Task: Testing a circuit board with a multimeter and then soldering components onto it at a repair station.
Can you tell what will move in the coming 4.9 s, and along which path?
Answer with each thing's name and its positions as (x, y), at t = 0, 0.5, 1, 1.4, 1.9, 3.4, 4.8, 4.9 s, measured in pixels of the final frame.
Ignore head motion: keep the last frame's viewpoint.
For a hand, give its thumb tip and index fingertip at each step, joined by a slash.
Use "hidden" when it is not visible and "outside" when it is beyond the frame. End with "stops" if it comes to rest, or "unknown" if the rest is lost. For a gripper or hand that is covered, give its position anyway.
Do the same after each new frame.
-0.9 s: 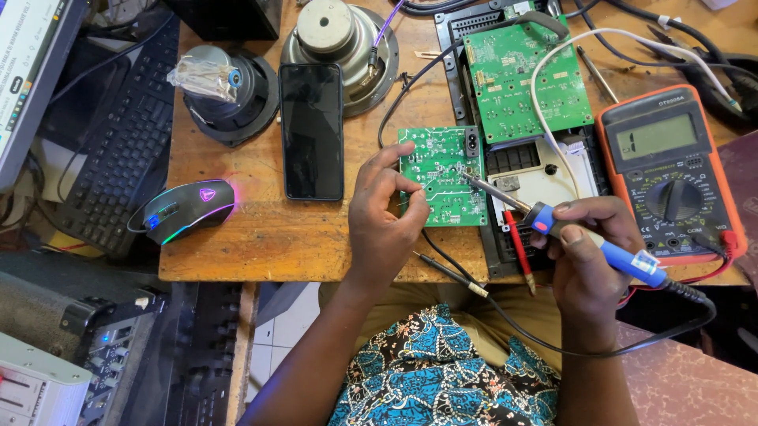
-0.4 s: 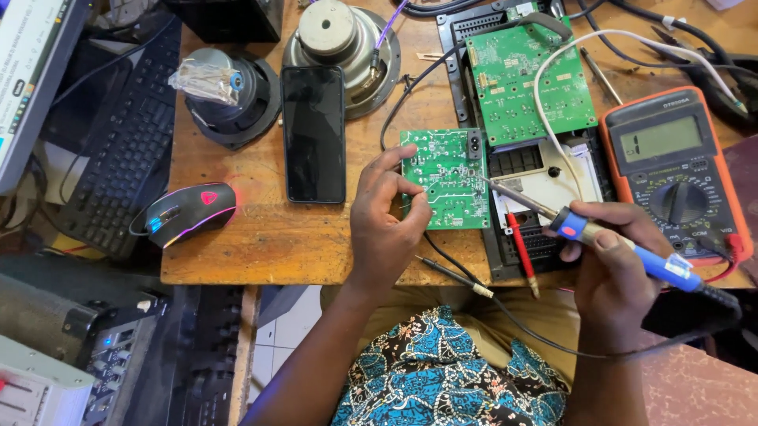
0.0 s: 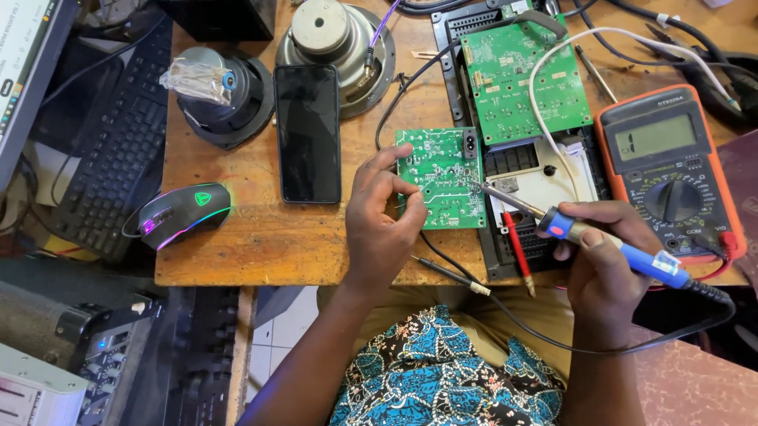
blue soldering iron: (585, 234) (576, 238) (567, 249) (584, 243) (571, 243) (575, 242) (589, 237) (586, 238)
right hand: (589, 234)/(570, 210) (570, 237)/(561, 216) (556, 252)/(547, 230) (582, 245)/(571, 220) (566, 243)/(557, 220) (572, 245)/(561, 220) (600, 233)/(577, 215) (599, 233)/(574, 216)

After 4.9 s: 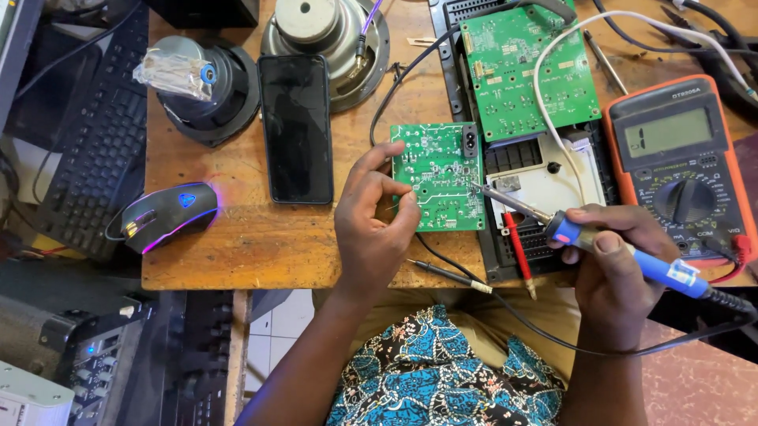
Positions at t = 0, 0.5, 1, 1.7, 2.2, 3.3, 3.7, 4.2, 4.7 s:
right hand: (605, 237)/(578, 217) (591, 238)/(570, 219) (587, 242)/(569, 224) (596, 239)/(574, 219) (589, 242)/(571, 222) (594, 238)/(570, 218) (600, 239)/(577, 217) (609, 229)/(586, 210) (609, 227)/(588, 210)

